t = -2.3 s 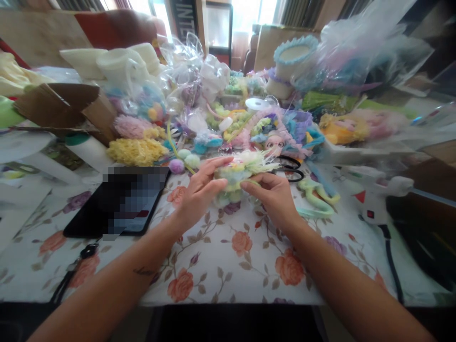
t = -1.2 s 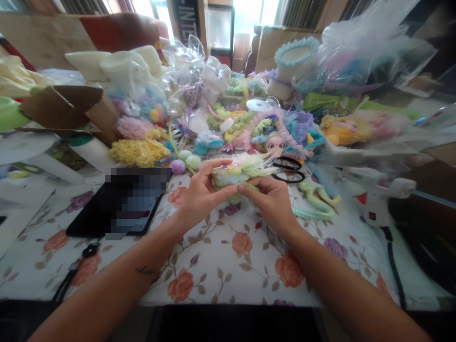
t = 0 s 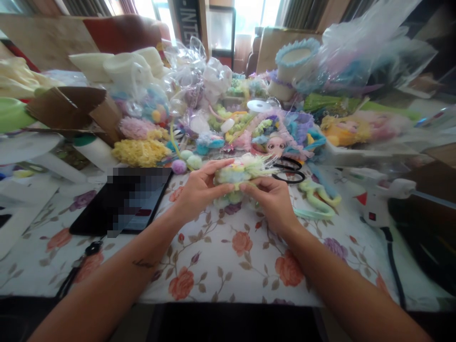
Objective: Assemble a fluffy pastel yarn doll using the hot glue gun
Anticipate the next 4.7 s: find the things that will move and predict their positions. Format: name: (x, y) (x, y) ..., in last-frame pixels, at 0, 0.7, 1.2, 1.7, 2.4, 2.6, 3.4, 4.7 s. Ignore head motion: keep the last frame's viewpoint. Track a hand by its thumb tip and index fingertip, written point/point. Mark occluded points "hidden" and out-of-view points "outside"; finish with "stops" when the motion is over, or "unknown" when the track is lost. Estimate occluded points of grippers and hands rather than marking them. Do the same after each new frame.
fluffy pastel green yarn doll: (239, 174) (239, 174) (238, 174) (232, 171) (233, 174) (231, 172) (244, 188) (247, 188)
left hand: (238, 186)/(236, 160) (236, 186)/(235, 160) (236, 189)/(236, 160) (229, 184)/(227, 158) (230, 186)/(228, 158) (223, 184)/(225, 159) (240, 201)/(242, 177) (239, 200)/(242, 179)
right hand: (241, 185)/(244, 191) (241, 185)/(247, 192) (242, 184)/(246, 191) (236, 187)/(241, 192) (238, 188)/(242, 192) (239, 188)/(244, 188) (252, 203)/(247, 202) (254, 204)/(244, 205)

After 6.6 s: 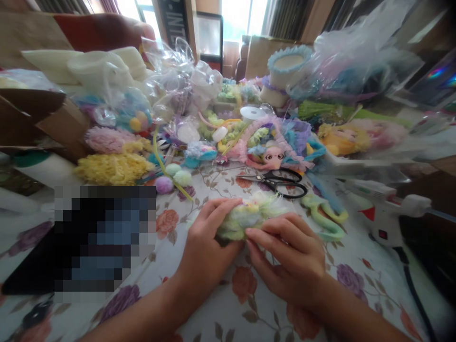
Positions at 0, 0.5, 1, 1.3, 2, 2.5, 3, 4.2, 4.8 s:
right hand: (256, 237)/(247, 238) (253, 237)/(246, 240) (255, 238)/(249, 241) (265, 237)/(251, 236) (269, 230)/(264, 229) (262, 233)/(251, 242) (259, 234)/(251, 238) (261, 230)/(252, 238) (256, 233)/(252, 236)

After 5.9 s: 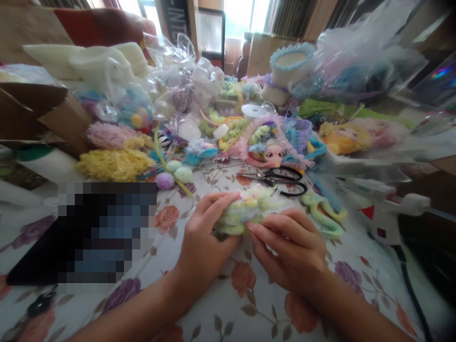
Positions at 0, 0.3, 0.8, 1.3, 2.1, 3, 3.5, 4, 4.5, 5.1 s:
fluffy pastel green yarn doll: (244, 210) (243, 210) (244, 211) (243, 211) (241, 198) (233, 198) (234, 202) (234, 200) (234, 201) (240, 205)
left hand: (234, 221)/(239, 197) (234, 221)/(239, 197) (233, 224)/(241, 199) (233, 222)/(240, 197) (234, 209)/(232, 183) (231, 211)/(221, 182) (242, 219)/(230, 184) (238, 207)/(226, 182) (234, 217)/(226, 183) (227, 219)/(236, 190)
right hand: (255, 230)/(249, 231) (253, 232)/(247, 233) (249, 235)/(240, 236) (266, 226)/(256, 225) (254, 221)/(264, 206) (254, 217)/(258, 213) (251, 219)/(246, 216) (257, 217)/(248, 218) (261, 217)/(246, 211) (249, 223)/(242, 230)

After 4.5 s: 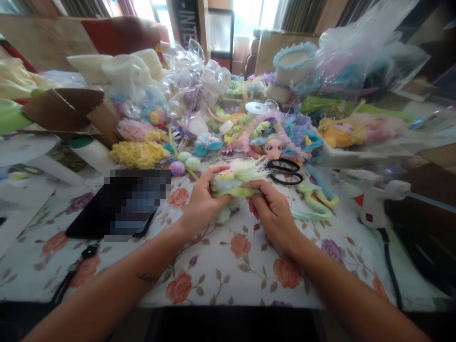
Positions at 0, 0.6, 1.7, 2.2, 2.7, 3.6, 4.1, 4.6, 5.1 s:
fluffy pastel green yarn doll: (234, 182) (238, 184) (234, 179) (229, 174) (230, 173) (228, 174) (228, 175) (230, 192) (229, 193)
white hot glue gun: (366, 184) (366, 184) (366, 184) (366, 184) (337, 195) (285, 215) (283, 223) (271, 189) (267, 187)
left hand: (234, 196)/(228, 168) (227, 194)/(236, 173) (238, 189)/(229, 166) (231, 187)/(224, 161) (234, 184)/(228, 165) (235, 186)/(224, 160) (236, 191)/(226, 163) (246, 203)/(243, 179) (244, 201)/(242, 180)
right hand: (256, 196)/(244, 191) (245, 198)/(239, 203) (242, 210)/(237, 213) (348, 192)/(346, 192) unknown

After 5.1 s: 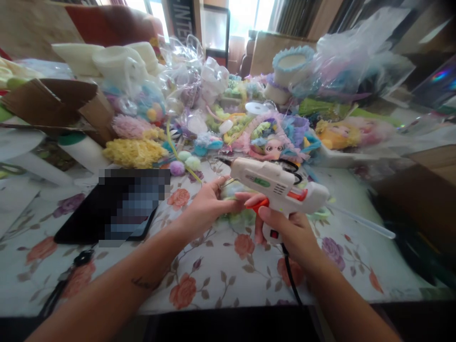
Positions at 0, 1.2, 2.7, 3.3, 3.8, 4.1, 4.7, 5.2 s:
fluffy pastel green yarn doll: (234, 194) (235, 185) (230, 173) stops
white hot glue gun: (276, 188) (301, 192) (285, 222) stops
left hand: (249, 201)/(246, 180) (245, 197)/(238, 171) (238, 189)/(227, 161) stops
right hand: (260, 205)/(248, 205) (274, 208)/(262, 205) (263, 235)/(266, 266) (263, 234)/(266, 265) (265, 233)/(265, 259) (264, 234)/(266, 263) (264, 233)/(266, 261) (265, 232)/(266, 257)

